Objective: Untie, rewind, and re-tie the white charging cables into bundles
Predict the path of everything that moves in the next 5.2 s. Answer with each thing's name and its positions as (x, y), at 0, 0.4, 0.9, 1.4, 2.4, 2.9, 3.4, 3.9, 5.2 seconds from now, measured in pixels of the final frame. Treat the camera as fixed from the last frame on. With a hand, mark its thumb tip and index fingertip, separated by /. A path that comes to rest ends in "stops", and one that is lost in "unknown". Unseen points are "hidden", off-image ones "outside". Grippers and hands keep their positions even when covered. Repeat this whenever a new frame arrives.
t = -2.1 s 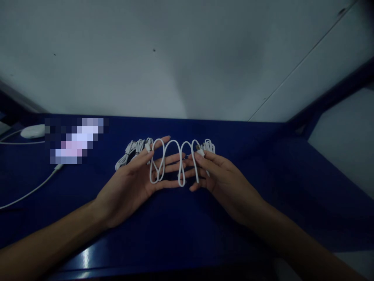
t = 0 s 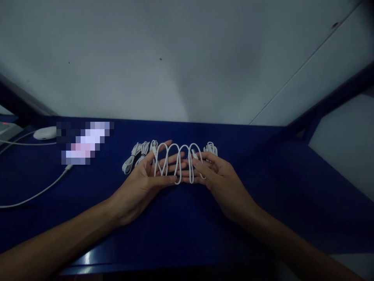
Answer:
left hand: (177, 180)/(168, 140) (174, 173)/(159, 137) (153, 148)/(163, 137) (152, 145)/(167, 139) stops
right hand: (190, 157)/(187, 159) (187, 151)/(182, 156) (190, 155)/(185, 157) (193, 155)/(187, 158) (193, 155)/(188, 159) (196, 153)/(190, 161) stops

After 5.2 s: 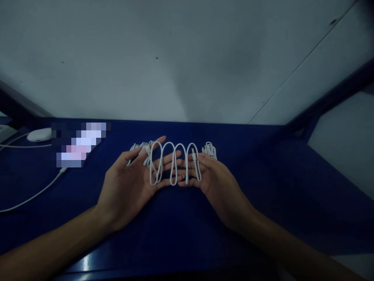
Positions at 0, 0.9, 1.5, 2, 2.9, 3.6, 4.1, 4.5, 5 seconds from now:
left hand: (146, 147)/(165, 138) (145, 146)/(164, 138) (145, 147)/(165, 139) (144, 146)/(164, 139) (147, 148)/(164, 140) (146, 146)/(164, 138) (144, 145)/(170, 145) (149, 144)/(166, 135) (161, 154)/(163, 135)
right hand: (195, 155)/(188, 164) (194, 154)/(186, 163) (195, 154)/(186, 162) (195, 154)/(184, 161) (194, 154)/(185, 160) (194, 155)/(185, 160) (194, 155)/(189, 163) (189, 158)/(187, 159) (185, 161)/(186, 159)

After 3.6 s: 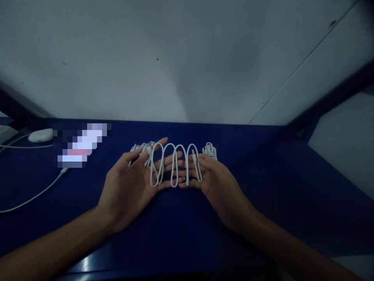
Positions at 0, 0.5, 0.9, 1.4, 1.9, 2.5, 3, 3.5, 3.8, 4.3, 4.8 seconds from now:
white charging cable: (175, 165) (176, 165) (176, 164) (176, 166) (178, 167) (178, 169) (177, 170) (179, 170) (179, 170) (179, 174) (176, 174)
left hand: (147, 147)/(164, 139) (145, 146)/(171, 146) (150, 145)/(167, 136) (162, 155)/(164, 136) (164, 156)/(165, 139) (173, 166)/(168, 142) (174, 172)/(167, 145) (175, 175)/(172, 144) (176, 175)/(176, 146) (177, 174)/(179, 150) (172, 169)/(177, 147)
right hand: (195, 156)/(186, 161) (195, 155)/(190, 164) (190, 158)/(187, 160) (185, 162)/(186, 160) (187, 162)/(187, 160) (187, 162)/(187, 160) (186, 165)/(186, 162) (186, 164)/(188, 164) (184, 167)/(189, 167) (185, 169)/(187, 170) (182, 172)/(178, 175)

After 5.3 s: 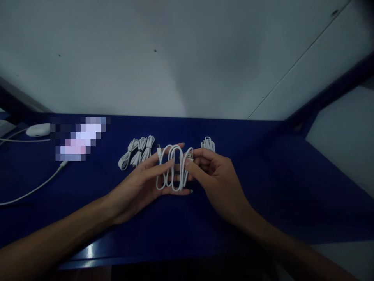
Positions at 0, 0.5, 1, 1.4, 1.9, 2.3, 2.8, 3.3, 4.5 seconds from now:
white charging cable: (175, 167) (174, 167) (173, 170) (174, 171) (173, 173) (183, 183) (179, 184) (173, 188) (179, 180)
left hand: (174, 162)/(181, 144) (175, 162)/(183, 144) (181, 170)/(183, 176) (179, 165)/(192, 164) (174, 162)/(180, 187) (185, 176)/(176, 204) (181, 171)/(188, 175) (179, 172)/(184, 178) (184, 179)/(172, 201)
right hand: (183, 160)/(180, 164) (180, 163)/(178, 162) (173, 173)/(176, 155) (172, 173)/(175, 156) (184, 158)/(181, 156) (181, 166)/(187, 179) (183, 169)/(187, 184) (180, 173)/(184, 191) (182, 168)/(189, 183)

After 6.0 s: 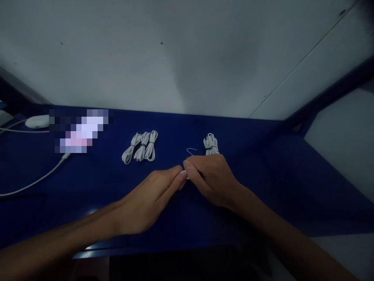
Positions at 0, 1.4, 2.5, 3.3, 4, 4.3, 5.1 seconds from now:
white charging cable: (184, 173) (186, 178) hidden (190, 174) (173, 149) (171, 145) (175, 148)
white twist tie: (191, 150) (191, 150) (191, 150) (191, 150) (188, 146) (186, 145) (204, 128)
left hand: (188, 176)/(182, 195) (192, 175)/(175, 193) (194, 181)/(179, 202) (191, 179)/(176, 200) (178, 153)/(164, 173) (175, 150)/(162, 171) (178, 153)/(164, 175)
right hand: (187, 163)/(196, 182) (187, 161)/(191, 177) (188, 165)/(195, 181) (198, 155)/(195, 168) (192, 150)/(193, 152) (193, 145)/(189, 148) (204, 128)/(203, 121)

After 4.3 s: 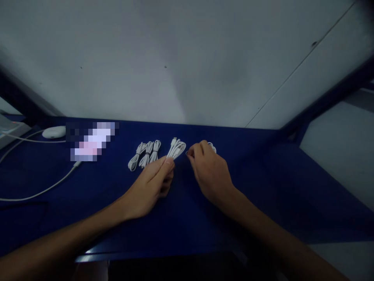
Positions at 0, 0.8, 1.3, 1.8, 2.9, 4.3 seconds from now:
white charging cable: (174, 153) (177, 156) (181, 160) (184, 165) (185, 168) (192, 174)
white twist tie: (187, 153) (202, 139) (212, 155) hidden hidden hidden
left hand: (177, 157)/(166, 176) (180, 160)/(168, 180) (182, 167)/(171, 185) (181, 172)/(177, 184) (184, 175)/(178, 186) (193, 170)/(180, 193)
right hand: (193, 153)/(190, 156) (202, 139)/(200, 133) (208, 140)/(205, 153) (184, 152)/(190, 167) (186, 159)/(185, 169) (190, 158)/(206, 176)

